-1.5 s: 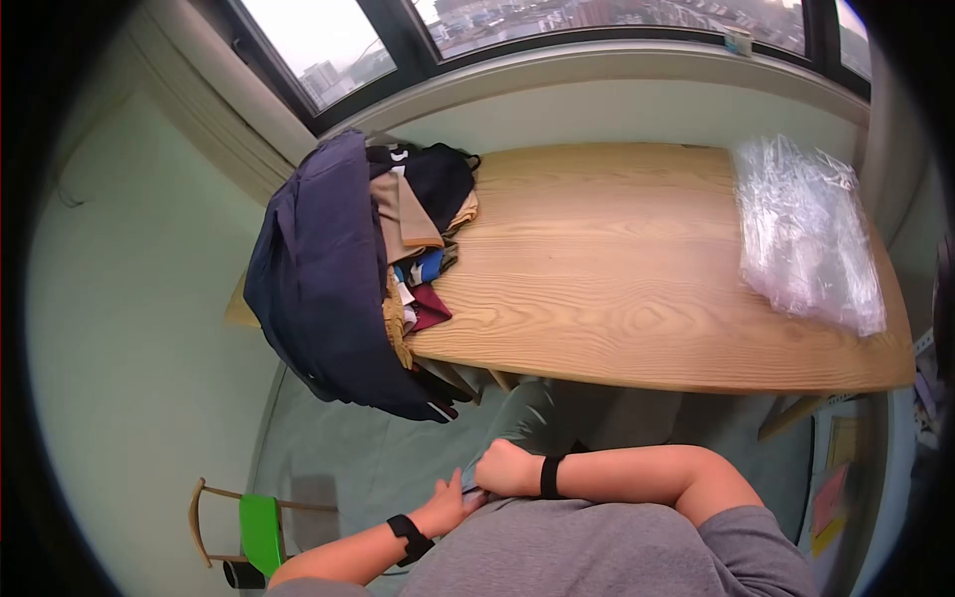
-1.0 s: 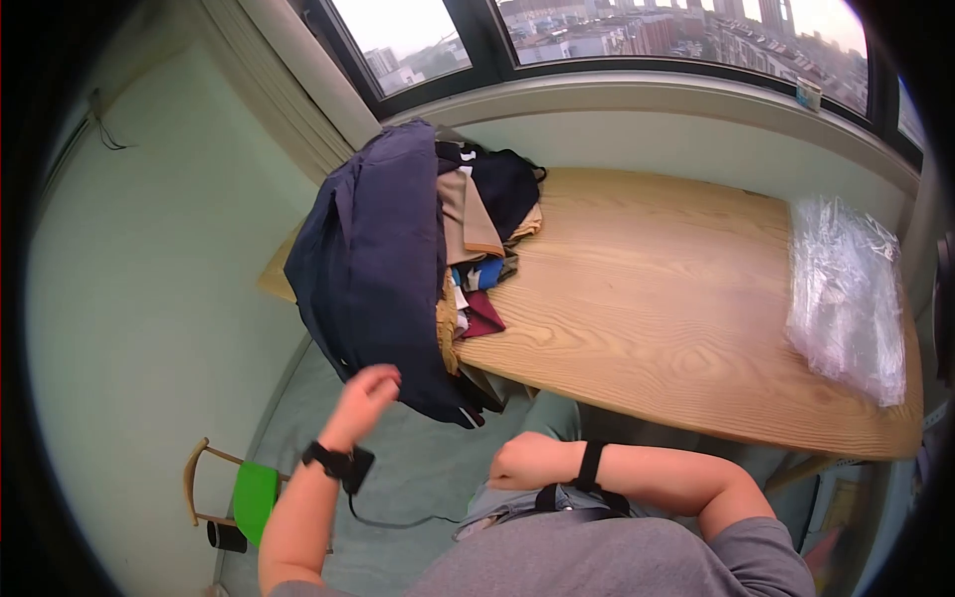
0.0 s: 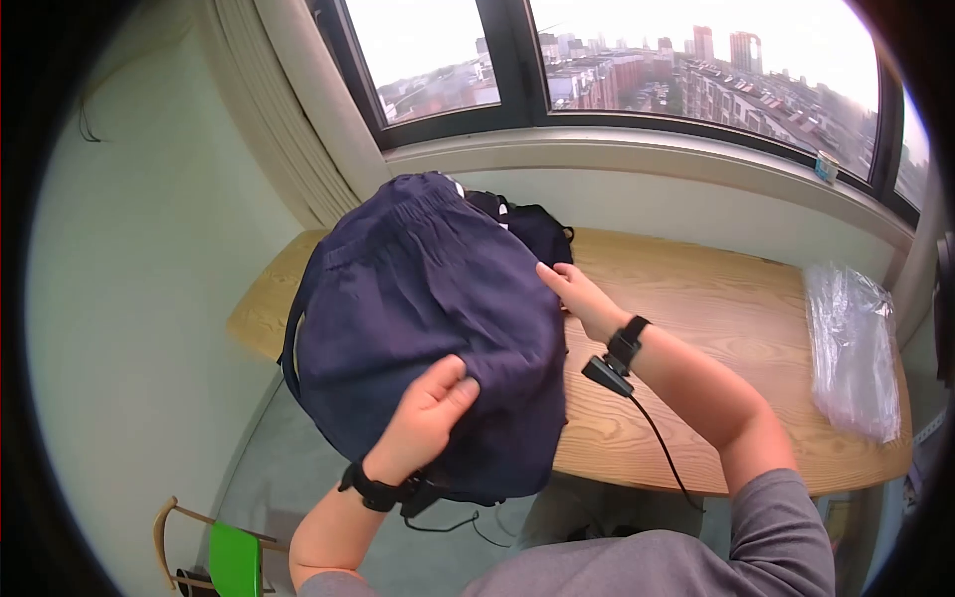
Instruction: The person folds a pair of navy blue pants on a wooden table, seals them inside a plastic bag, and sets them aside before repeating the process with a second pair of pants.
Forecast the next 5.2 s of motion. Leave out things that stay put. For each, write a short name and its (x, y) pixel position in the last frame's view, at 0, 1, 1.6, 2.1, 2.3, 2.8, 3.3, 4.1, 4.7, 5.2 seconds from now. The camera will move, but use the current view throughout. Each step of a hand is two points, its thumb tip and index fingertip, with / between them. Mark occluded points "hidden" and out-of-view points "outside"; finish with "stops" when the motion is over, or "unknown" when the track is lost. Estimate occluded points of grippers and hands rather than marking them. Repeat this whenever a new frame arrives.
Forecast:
navy blue pants with elastic waistband: (440, 328) (507, 395) (587, 479) (533, 424) (479, 514) outside outside outside (596, 575) (597, 565)
left hand: (476, 382)/(488, 380) (407, 308)/(388, 287) (504, 453)/(479, 428) (272, 414)/(260, 370) (172, 519)/(168, 484) unknown
right hand: (539, 269)/(547, 275) (609, 363)/(611, 337) (680, 395)/(655, 316) (655, 342)/(622, 326) (597, 417)/(555, 387) (647, 576)/(565, 579) (655, 520)/(604, 519) outside (608, 536)/(596, 524) (657, 507)/(643, 455)

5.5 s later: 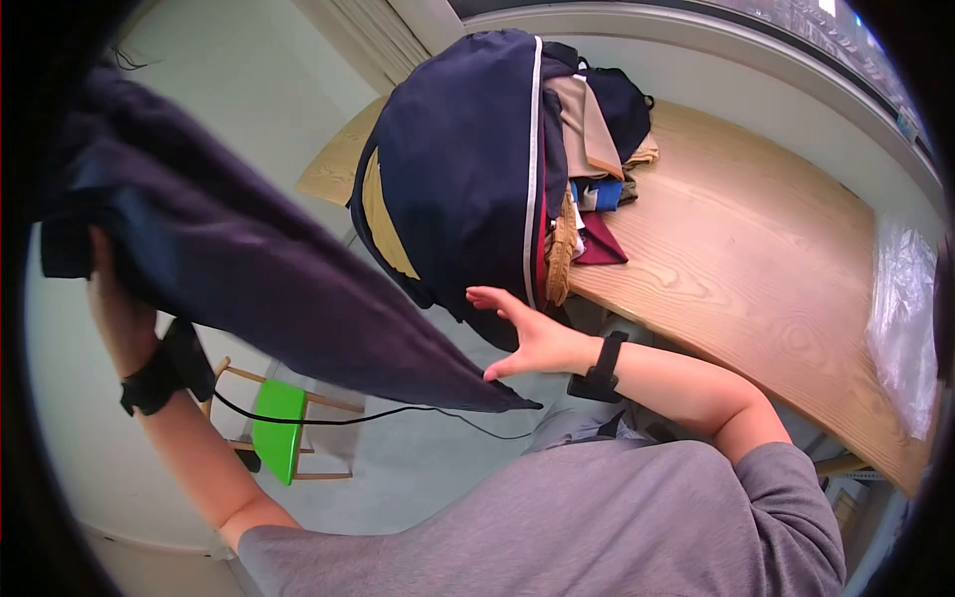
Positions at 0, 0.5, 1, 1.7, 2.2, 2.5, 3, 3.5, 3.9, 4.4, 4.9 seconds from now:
navy blue pants with elastic waistband: (254, 269) (287, 231) (455, 131) (739, 235) (654, 272) (654, 278) (666, 280) (696, 265) (737, 272) (730, 272) (741, 278)
stack of clear plastic bags: (903, 325) (903, 325) (903, 325) (903, 325) (928, 324) (935, 329) (934, 308) stops
pile of assorted clothes: (500, 179) (500, 179) (500, 179) (500, 179) (500, 179) (500, 179) (500, 179) (500, 179) (529, 148) (515, 151) (525, 137)
right hand: (487, 381)/(469, 288) (504, 352)/(495, 336) (670, 368)/(661, 353) (874, 314)/(877, 312) (869, 324)/(872, 286) (889, 330)/(888, 305) (873, 339)/(888, 327) (855, 368)/(856, 349) (911, 357)/(916, 344) (906, 360)/(911, 347) (906, 365)/(909, 354)

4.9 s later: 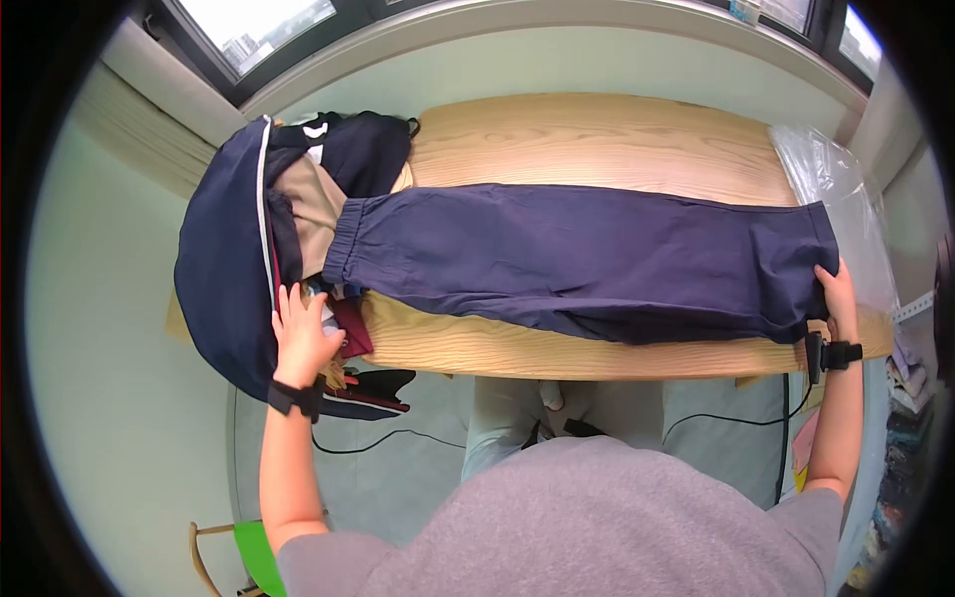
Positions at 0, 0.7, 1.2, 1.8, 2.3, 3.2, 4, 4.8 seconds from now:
navy blue pants with elastic waistband: (582, 260) (607, 271) (599, 278) (610, 271) (601, 266) (612, 270) (597, 267) (625, 275)
left hand: (334, 339)/(321, 294) (394, 346)/(411, 328) (397, 236)/(403, 216) (481, 282)/(474, 246) (528, 341)/(544, 301) (547, 346)/(572, 313) (534, 374)/(554, 339) (547, 379)/(570, 361)
right hand: (818, 266)/(819, 250) (833, 213)/(830, 193) (827, 226)/(820, 226) (768, 304)/(767, 261) (666, 297)/(659, 285) (630, 354)/(631, 310) (716, 200)/(712, 187) (801, 236)/(806, 234)

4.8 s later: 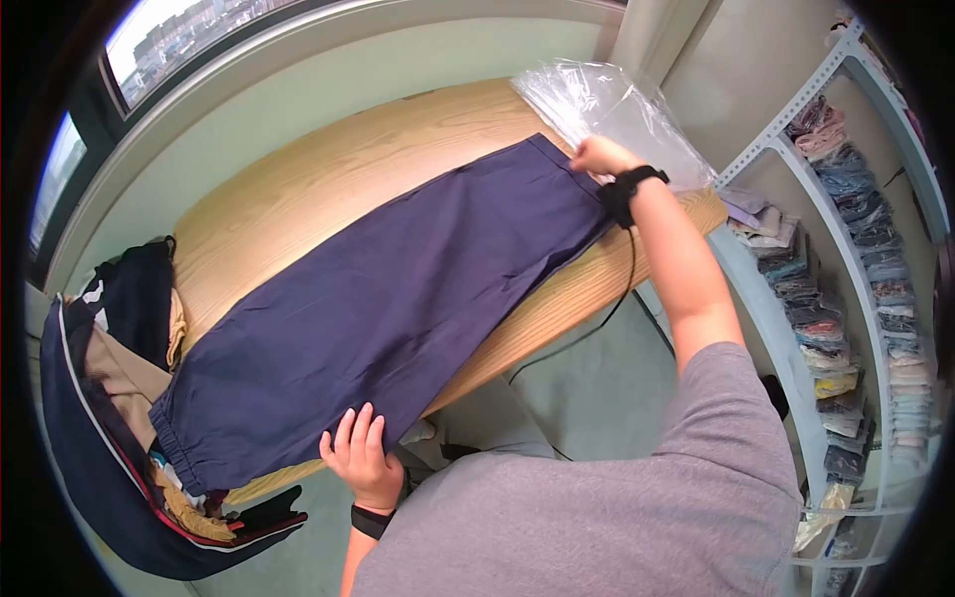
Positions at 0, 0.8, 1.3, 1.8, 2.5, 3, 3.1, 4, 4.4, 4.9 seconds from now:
navy blue pants with elastic waistband: (391, 306) (408, 304) (360, 328) (352, 337) (355, 318) (376, 306) (380, 306) (394, 293) (330, 332) (339, 331)
left hand: (370, 444)/(377, 419) (370, 451)/(375, 421) (361, 455)/(366, 419) (318, 454)/(321, 435) (301, 393)/(294, 409) (377, 423)/(363, 379) (388, 426)/(368, 379) (378, 432)/(357, 388) unknown
right hand: (571, 168)/(577, 163) (618, 197)/(623, 198) (455, 393)/(417, 364) (455, 373)/(433, 361) (440, 318)/(449, 300) (413, 340)/(407, 322) (432, 312)/(422, 295) (563, 194)/(552, 185) (437, 348)/(397, 314) (501, 304)/(479, 259)

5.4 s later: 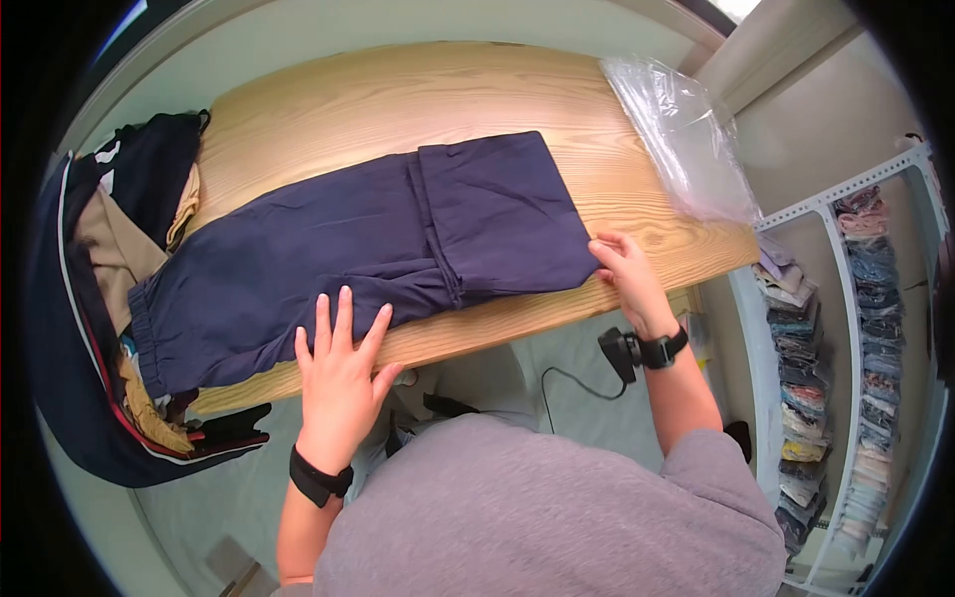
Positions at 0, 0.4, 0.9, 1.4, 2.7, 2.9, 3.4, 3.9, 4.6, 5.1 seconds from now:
navy blue pants with elastic waistband: (373, 242) (366, 252) (282, 280) (264, 289) (329, 254) (328, 264) (368, 254) (552, 217) stops
single clear plastic bag: hidden hidden hidden hidden hidden hidden hidden hidden (701, 139) (725, 135)
left hand: (392, 366)/(383, 309) (393, 366)/(383, 309) (393, 373)/(377, 344) (192, 399)/(197, 391) (337, 376)/(330, 298) (339, 374)/(347, 310) (356, 383)/(379, 326) (359, 387)/(356, 321) unknown
right hand: (591, 243)/(594, 236) (502, 258)/(496, 247) (379, 320)/(336, 274) (372, 322)/(317, 298) (376, 325)/(349, 295) (416, 316)/(403, 298) (412, 271)/(400, 254) (602, 231)/(586, 225) (703, 184)/(698, 186) (673, 106)/(671, 113)

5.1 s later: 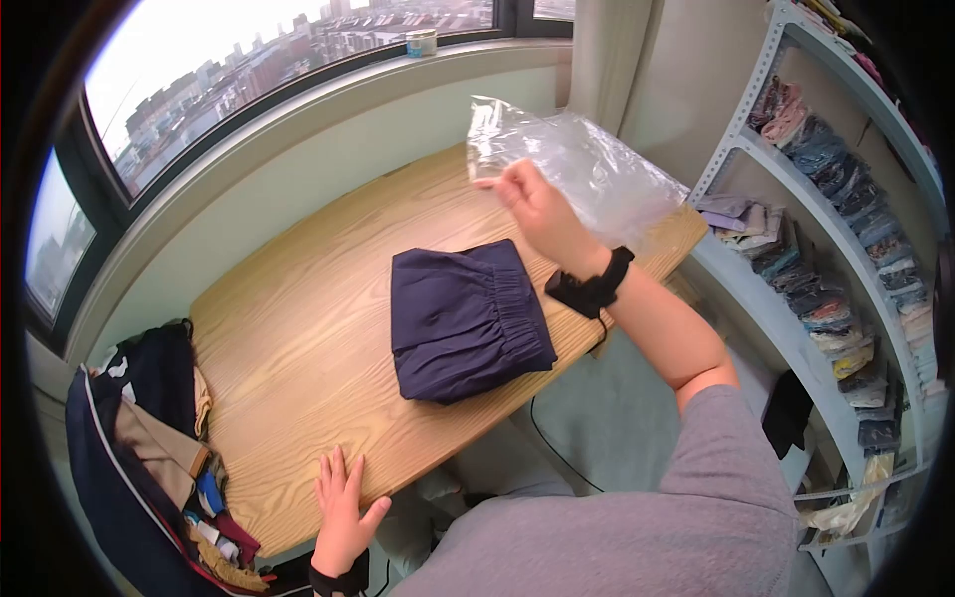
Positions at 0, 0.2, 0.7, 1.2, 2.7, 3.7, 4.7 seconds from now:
navy blue pants with elastic waistband: (469, 319) (469, 319) (469, 319) (469, 309) (511, 274) (511, 274) (520, 294)
single clear plastic bag: (560, 172) (409, 253) (317, 422) (332, 441) (348, 400) (335, 392) (332, 389)
left hand: (387, 506)/(356, 460) (345, 482)/(318, 438) (273, 505)/(247, 475) (282, 508)/(260, 475) (276, 388)/(247, 361) (288, 436)/(260, 386) (385, 508)/(371, 469)
right hand: (498, 183)/(505, 185) (363, 342)/(374, 331) (328, 566)/(302, 547) (434, 362)/(429, 340) unknown

